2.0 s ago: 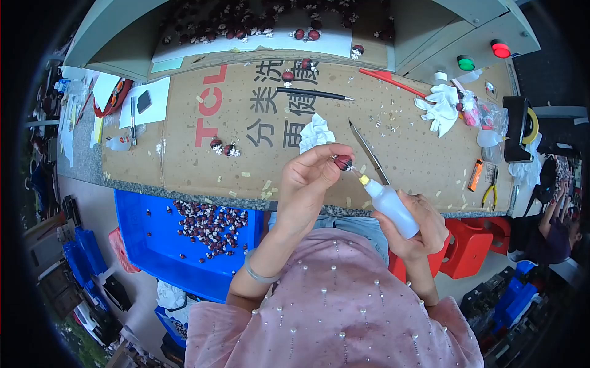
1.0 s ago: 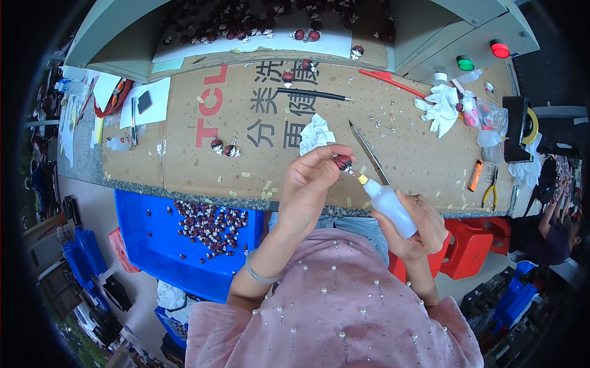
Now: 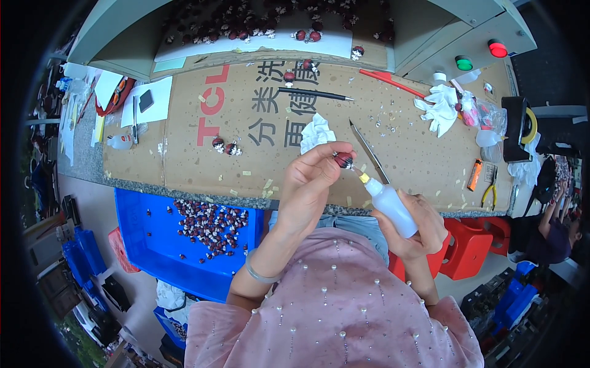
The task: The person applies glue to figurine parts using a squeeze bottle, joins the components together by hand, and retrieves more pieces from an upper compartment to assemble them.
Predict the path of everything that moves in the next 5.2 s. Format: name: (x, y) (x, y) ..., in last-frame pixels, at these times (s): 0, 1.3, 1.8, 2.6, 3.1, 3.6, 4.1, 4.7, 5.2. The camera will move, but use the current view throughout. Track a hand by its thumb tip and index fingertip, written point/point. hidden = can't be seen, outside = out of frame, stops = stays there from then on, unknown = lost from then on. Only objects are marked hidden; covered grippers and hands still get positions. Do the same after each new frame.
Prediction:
translucent glue squeeze bottle with yellow nozzle: (391, 207) (421, 152) stops
small red-haired figurine: (344, 160) (355, 182) (352, 190) (362, 189) (359, 195) (359, 195) (351, 191) (349, 191) (355, 194)
left hand: (339, 168)/(348, 147) (350, 170)/(366, 155) (347, 168)/(355, 159) (370, 193)/(363, 164) (371, 200)/(368, 176) (372, 200)/(368, 176) (366, 200)/(360, 173) (360, 201)/(352, 172) (366, 199)/(362, 176)
right hand: (376, 211)/(402, 189) (399, 195)/(408, 174) (353, 202)/(358, 180) (359, 198)/(366, 180) (358, 199)/(364, 190) (358, 199)/(365, 190) (358, 196)/(362, 189) stops

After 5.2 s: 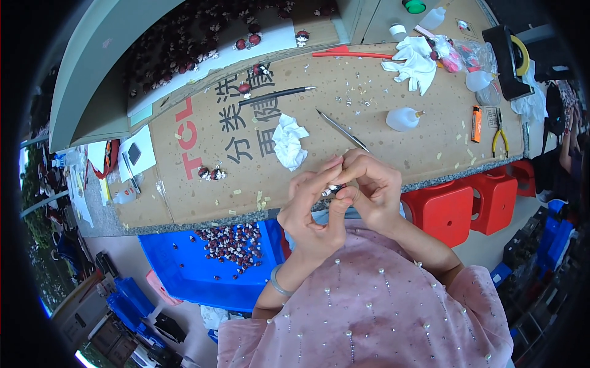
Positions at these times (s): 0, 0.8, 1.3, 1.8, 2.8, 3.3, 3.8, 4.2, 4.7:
small red-haired figurine: (334, 189) (342, 179) (334, 188) (331, 194) (325, 187) stops
left hand: (348, 191)/(335, 168) (343, 185)/(326, 154) (332, 190)/(335, 174) (330, 191)/(330, 183) (317, 185)/(314, 173) (317, 188)/(321, 188) (317, 187)/(321, 191) (316, 184)/(319, 189) (313, 188)/(316, 191)
right hand: (336, 192)/(337, 183) (342, 187)/(342, 172) (336, 201)/(339, 183) (343, 188)/(337, 181) (335, 184)/(336, 186) stops

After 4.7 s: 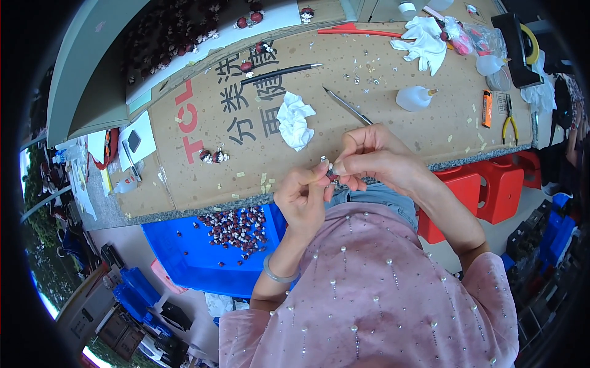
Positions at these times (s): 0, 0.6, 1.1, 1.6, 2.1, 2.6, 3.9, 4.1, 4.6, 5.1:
small red-haired figurine: (330, 171) (328, 168) (328, 161) (328, 167) (313, 180) (334, 204) (336, 180) (325, 169) (338, 164) (340, 157)
left hand: (320, 170)/(324, 173) (320, 167)/(322, 172) (320, 160)/(322, 163) (320, 170)/(324, 176) (303, 176)/(303, 181) (318, 193)/(319, 204) (323, 175)/(328, 176) (318, 166)/(324, 167) (329, 163)/(336, 165) (330, 155)/(336, 155)
right hand: (340, 169)/(348, 170) (338, 164)/(349, 166) (338, 154)/(344, 161) (337, 167)/(347, 169) (329, 172)/(332, 178) (351, 201)/(356, 200) (345, 175)/(350, 178) (334, 163)/(341, 166) (346, 162)/(355, 160) (349, 153)/(358, 152)

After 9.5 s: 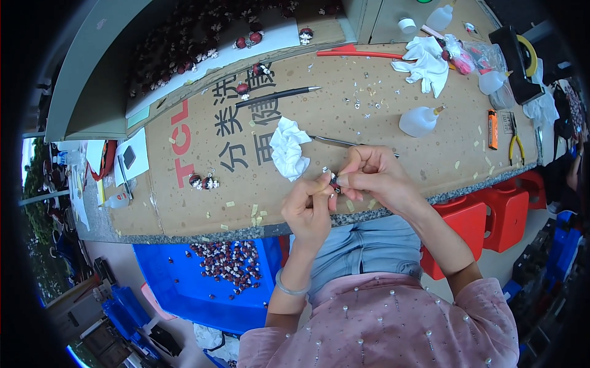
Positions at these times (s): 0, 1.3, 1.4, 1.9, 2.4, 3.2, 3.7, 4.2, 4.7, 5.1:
left hand: (324, 182)/(329, 182) (341, 188)/(329, 169) (339, 188)/(328, 170) (343, 190)/(344, 173) (330, 183)/(330, 168) (343, 186)/(338, 165) (332, 187)/(325, 171) (349, 194)/(341, 174) (346, 191)/(342, 173) (330, 196)/(321, 180)
right hand: (344, 180)/(349, 181) (340, 183)/(347, 181) (341, 184)/(346, 181) (350, 194)/(347, 176) (349, 196)/(346, 175) (347, 190)/(352, 174) (351, 187)/(358, 170) (357, 188)/(362, 170) (350, 194)/(350, 176) (355, 199)/(355, 176)

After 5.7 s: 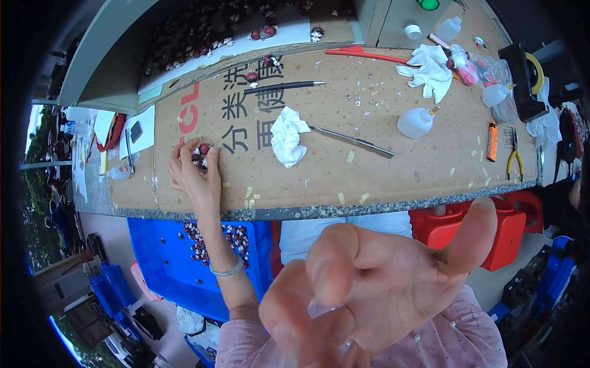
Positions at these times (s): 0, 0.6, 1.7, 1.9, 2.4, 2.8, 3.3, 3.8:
translucent glue squeeze bottle with yellow nozzle: (416, 122) (416, 122) (416, 122) (416, 122) (420, 122) (388, 160) (380, 170) (378, 170)
small red-haired figurine: hidden hidden (307, 162) (326, 157) stops
left hand: (211, 152)/(198, 143) (242, 17)/(246, 4) (322, 173)/(324, 142) (331, 165)/(335, 143) (332, 160)/(332, 145) stops
right hand: (476, 199)/(311, 270) (378, 232)/(318, 201) (437, 153)/(472, 120) (426, 145)/(454, 111) (412, 133)/(422, 111) (381, 178)/(404, 143) (374, 182)/(389, 157) (375, 182)/(386, 156)

